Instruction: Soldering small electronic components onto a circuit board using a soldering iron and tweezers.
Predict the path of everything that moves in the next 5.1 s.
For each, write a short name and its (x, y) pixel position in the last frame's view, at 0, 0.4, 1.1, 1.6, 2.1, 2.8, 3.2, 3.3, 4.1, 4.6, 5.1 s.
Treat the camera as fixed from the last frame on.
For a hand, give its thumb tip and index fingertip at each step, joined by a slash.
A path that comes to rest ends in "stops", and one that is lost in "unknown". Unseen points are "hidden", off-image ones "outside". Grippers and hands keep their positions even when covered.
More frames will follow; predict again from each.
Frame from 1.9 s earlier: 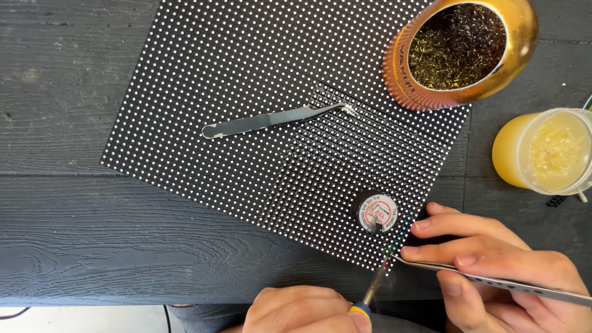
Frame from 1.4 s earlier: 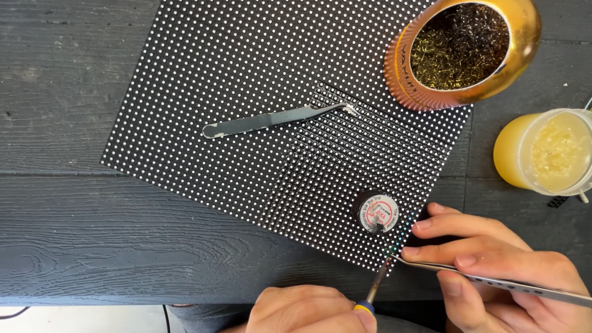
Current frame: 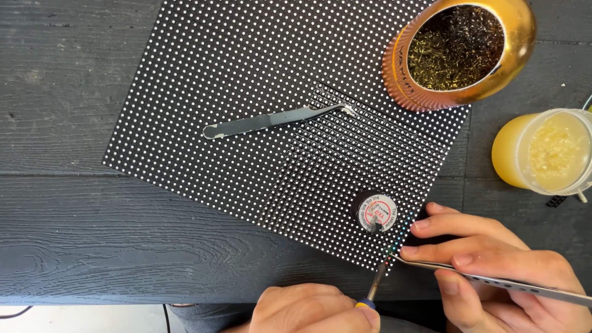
left hand: (366, 310)/(375, 314) (352, 318)/(369, 320) (355, 321)/(366, 320) (357, 318)/(366, 319) (349, 328)/(368, 313) (352, 331)/(374, 315) (352, 325)/(369, 315) (349, 324)/(368, 317) (355, 330)/(371, 312) (353, 314)/(362, 327) (360, 307)/(365, 322)
right hand: (447, 276)/(445, 260) (447, 275)/(448, 260) (447, 276)/(445, 258) (448, 277)/(450, 257) (453, 274)/(457, 256) (454, 274)/(461, 256) (453, 274)/(463, 256) (453, 273)/(463, 256) (453, 275)/(463, 259) (449, 272)/(450, 258) (445, 274)/(445, 258)

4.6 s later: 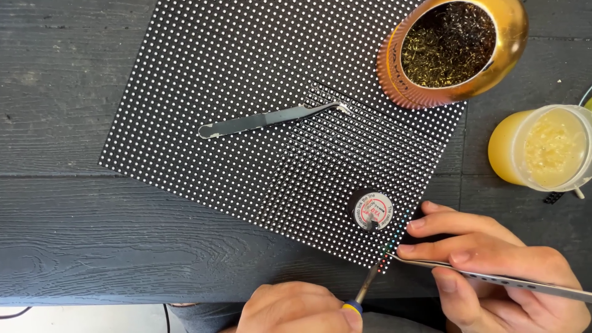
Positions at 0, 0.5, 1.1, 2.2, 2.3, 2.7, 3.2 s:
left hand: (349, 313)/(359, 326) (357, 306)/(362, 320) (360, 309)/(369, 314) (364, 310)/(372, 314) (363, 311)/(371, 314) (366, 313)/(373, 313) (367, 315)/(372, 312)

